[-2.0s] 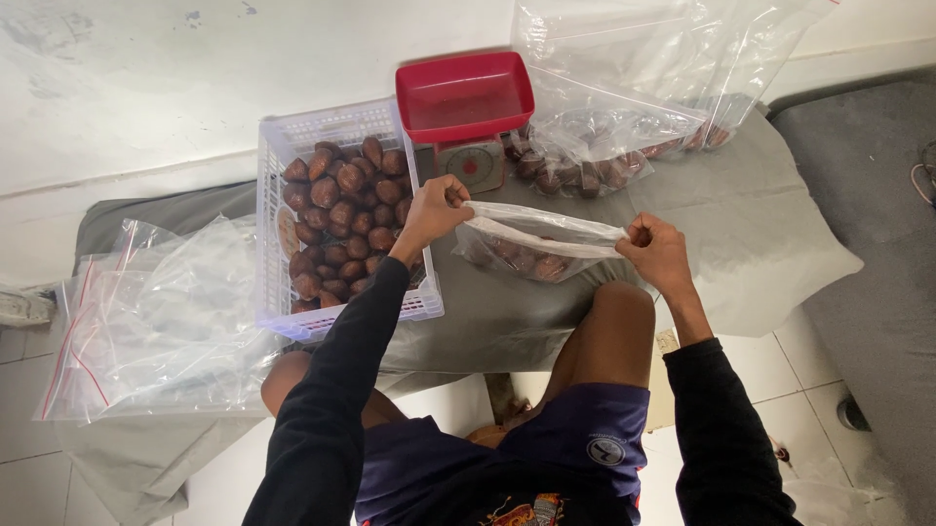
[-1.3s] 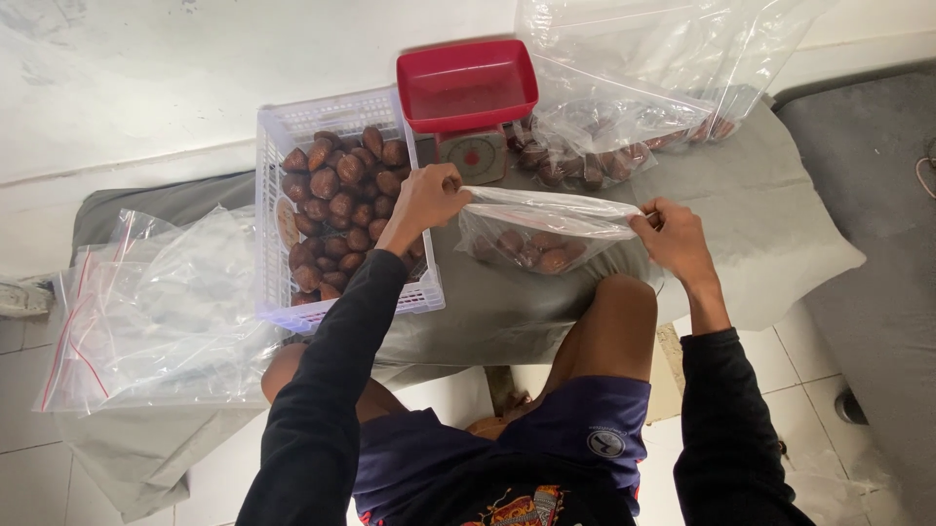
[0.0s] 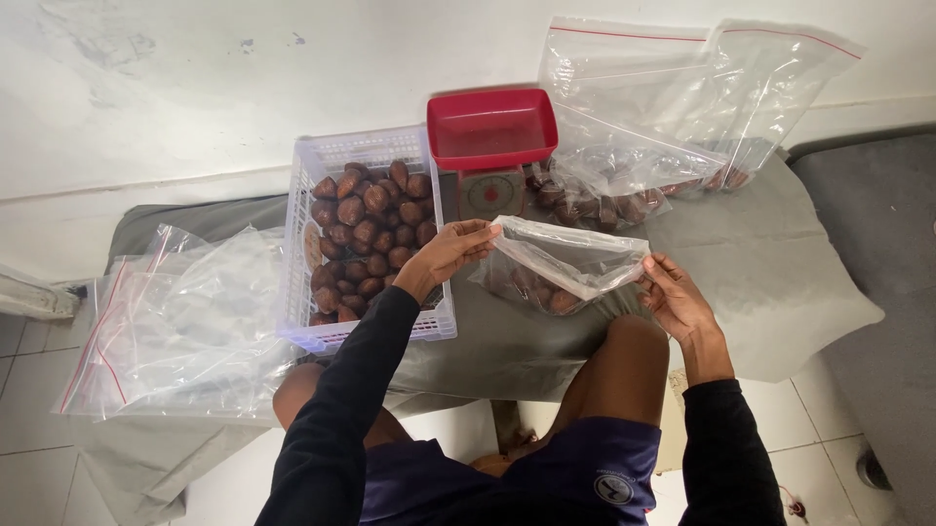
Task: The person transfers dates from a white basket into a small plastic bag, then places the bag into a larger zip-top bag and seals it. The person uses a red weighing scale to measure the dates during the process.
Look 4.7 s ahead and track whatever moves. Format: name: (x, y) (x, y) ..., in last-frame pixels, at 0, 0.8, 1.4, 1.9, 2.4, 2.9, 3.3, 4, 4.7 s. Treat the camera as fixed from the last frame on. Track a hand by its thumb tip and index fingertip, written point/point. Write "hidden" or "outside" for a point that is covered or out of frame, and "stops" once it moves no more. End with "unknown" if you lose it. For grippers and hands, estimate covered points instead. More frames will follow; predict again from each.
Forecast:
left hand: (498, 231)/(497, 231) (490, 241)/(486, 229) (485, 227)/(483, 223) (462, 203)/(480, 222) (479, 257)/(487, 248) (481, 251)/(489, 246) (491, 239)/(484, 238) (479, 216)/(475, 214) (477, 225)/(474, 219)
right hand: (646, 260)/(646, 259) (655, 272)/(661, 269) (656, 257)/(658, 256) (673, 239)/(662, 250) (675, 243)/(668, 260) (663, 251)/(660, 258) (649, 261)/(656, 262) (670, 256)/(677, 259) (660, 249)/(659, 249)

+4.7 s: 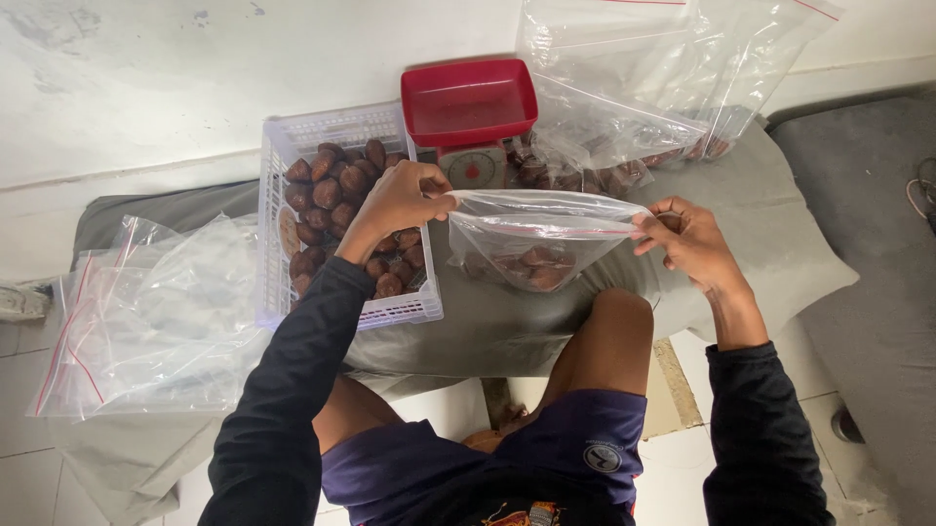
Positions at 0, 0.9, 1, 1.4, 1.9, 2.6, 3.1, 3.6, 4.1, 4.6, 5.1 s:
left hand: (455, 204)/(452, 198) (479, 196)/(462, 213) (476, 189)/(464, 210) (461, 188)/(468, 196) (470, 198)/(465, 206) (458, 203)/(455, 192) (450, 190)/(447, 179) (460, 196)/(459, 186) (441, 183)/(449, 198) (451, 221)/(457, 215) (455, 207)/(450, 201)
right hand: (640, 221)/(639, 221) (639, 219)/(632, 222) (652, 206)/(633, 219) (647, 200)/(636, 218) (636, 214)/(635, 219) (647, 228)/(654, 225) (650, 231)/(656, 223) (633, 225)/(637, 233) (650, 217)/(642, 215) (650, 225)/(648, 212) (645, 229)/(652, 220)

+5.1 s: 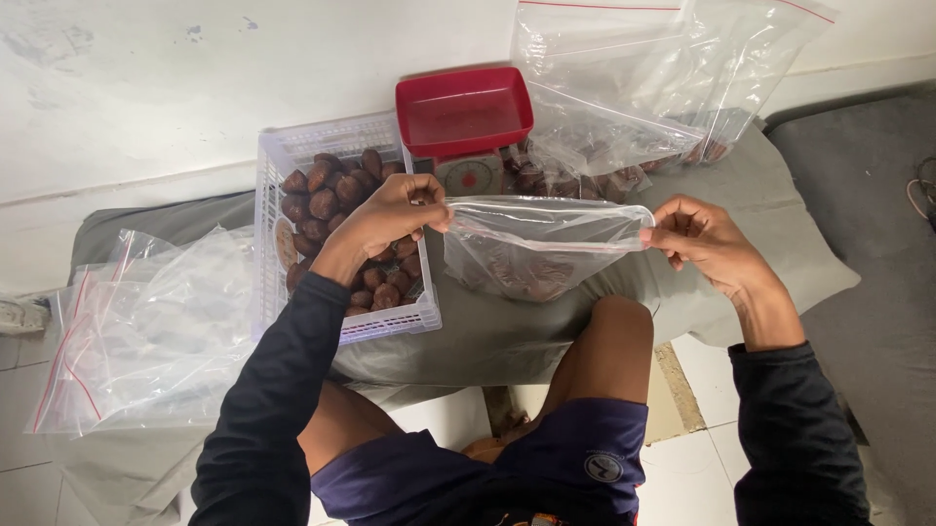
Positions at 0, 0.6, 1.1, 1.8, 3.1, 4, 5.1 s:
clear zip-top bag with dates: (537, 244) (537, 243) (541, 239) (545, 239) (548, 242) (542, 245) (549, 267)
left hand: (450, 218)/(445, 213) (441, 188)/(444, 184) (442, 174)/(460, 183) (459, 180)/(456, 193) (467, 187)/(475, 185) (450, 192)/(464, 193) (481, 235)/(487, 231)
right hand: (642, 237)/(650, 229) (673, 230)/(675, 217) (669, 210)/(674, 218) (682, 210)/(675, 209) (652, 230)/(650, 210) (679, 248)/(685, 247) (511, 234)/(511, 233)

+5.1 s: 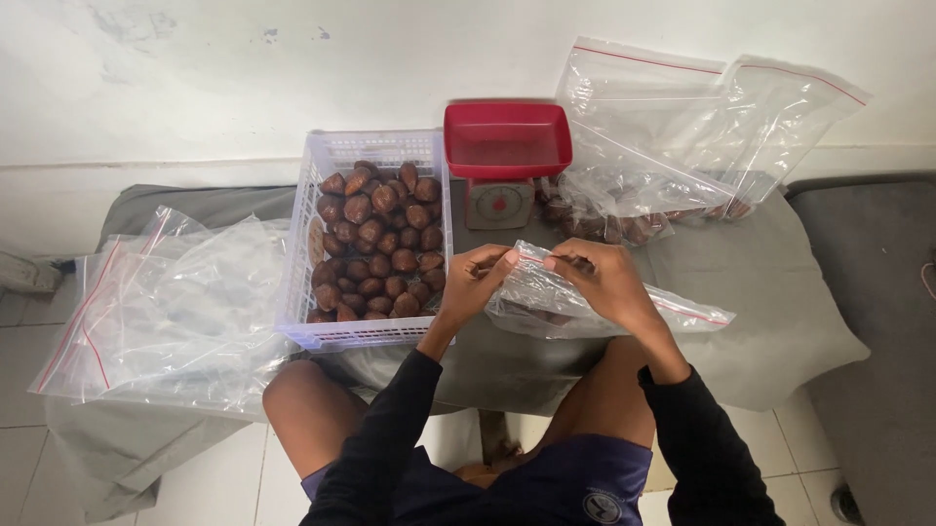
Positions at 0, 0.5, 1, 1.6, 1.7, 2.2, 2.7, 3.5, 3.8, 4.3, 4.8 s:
left hand: (514, 257)/(519, 254) (534, 275)/(539, 269) (541, 277)/(544, 268) (541, 277)/(545, 272) (539, 278)/(544, 274) (543, 278)/(547, 275) (538, 275)/(543, 273) (542, 279)/(545, 275) (543, 281)/(550, 280) (542, 275)/(547, 271) (543, 276)/(543, 276)
right hand: (546, 260)/(546, 259) (561, 284)/(558, 276) (554, 282)/(549, 281) (554, 284)/(548, 280) (554, 284)/(549, 281) (552, 284)/(549, 283) (562, 284)/(555, 283) (552, 283)/(556, 284) (555, 287)/(558, 287) (558, 280)/(558, 281) (557, 278)/(559, 282)

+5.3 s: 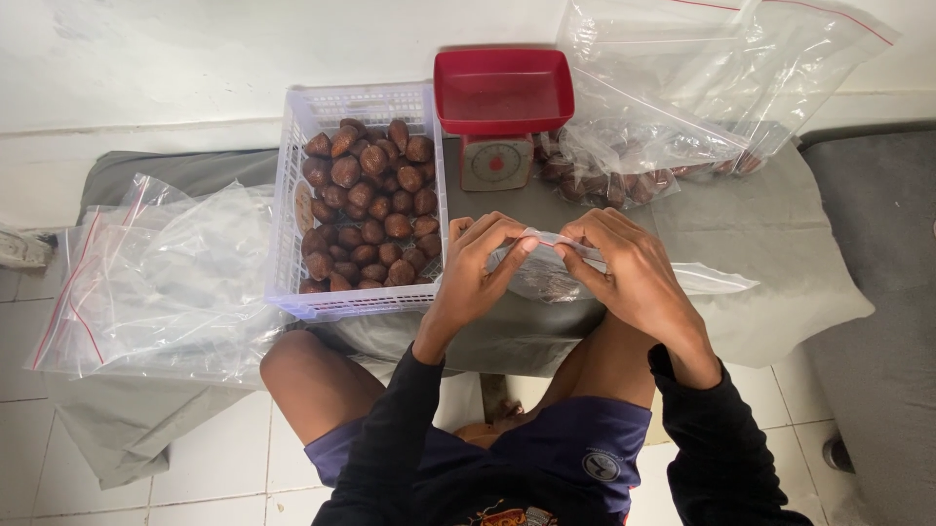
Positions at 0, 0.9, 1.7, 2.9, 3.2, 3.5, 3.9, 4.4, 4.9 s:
clear zip-top bag with dates: (570, 273) (573, 273) (569, 270) (558, 278) (551, 283) (548, 281) (546, 277) (544, 269) (539, 268)
left hand: (532, 241)/(536, 245) (534, 240)/(536, 236) (517, 233)/(527, 232) (533, 270)/(508, 270) (508, 275)/(476, 274) (501, 267)/(468, 266) (485, 249)/(458, 251) (470, 239)/(448, 236) (452, 224)/(429, 223)
right hand: (558, 252)/(561, 248) (558, 247)/(562, 249) (573, 246)/(580, 250) (569, 274)/(582, 287) (568, 282)/(577, 295) (575, 279)/(586, 290) (591, 274)/(603, 286) (615, 277)/(626, 284) (636, 278)/(644, 289)

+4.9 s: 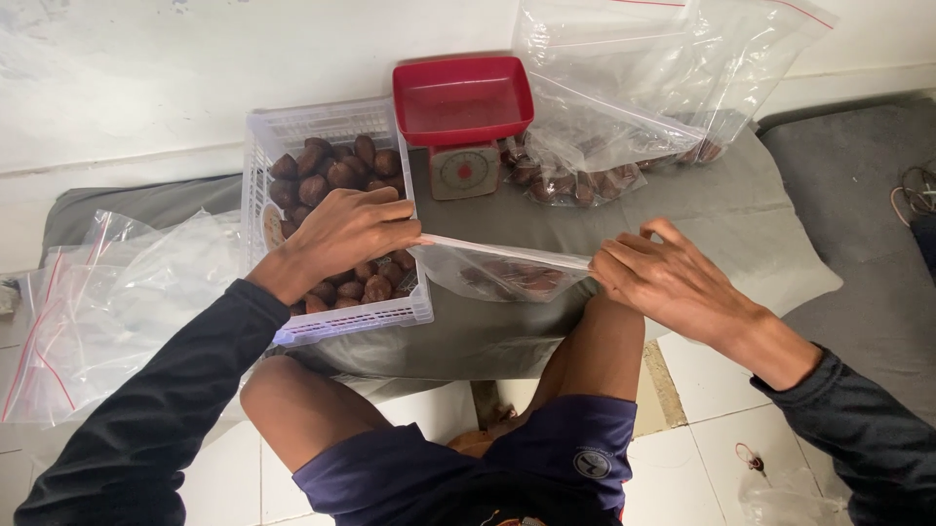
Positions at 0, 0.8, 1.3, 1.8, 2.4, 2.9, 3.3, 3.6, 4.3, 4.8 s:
clear zip-top bag with dates: (510, 270) (520, 270) (523, 270) (530, 265) (555, 231) (564, 228) (571, 257) (566, 261) stops
left hand: (422, 233)/(399, 234) (411, 232)/(390, 230) (411, 227)/(387, 229) (394, 219)/(403, 221) (447, 167)/(459, 177) (473, 188)/(485, 198) (526, 217)/(532, 219) (518, 221)/(527, 220) (514, 219)/(508, 237) (511, 229)/(505, 237)
right hand: (606, 273)/(615, 283) (644, 274)/(657, 290) (651, 275)/(679, 293) (664, 266)/(673, 264) (720, 187)/(718, 194) (702, 180)/(704, 179) (537, 225)/(533, 209) (535, 225)/(531, 220) (526, 230)/(534, 234) (520, 243)/(507, 240)

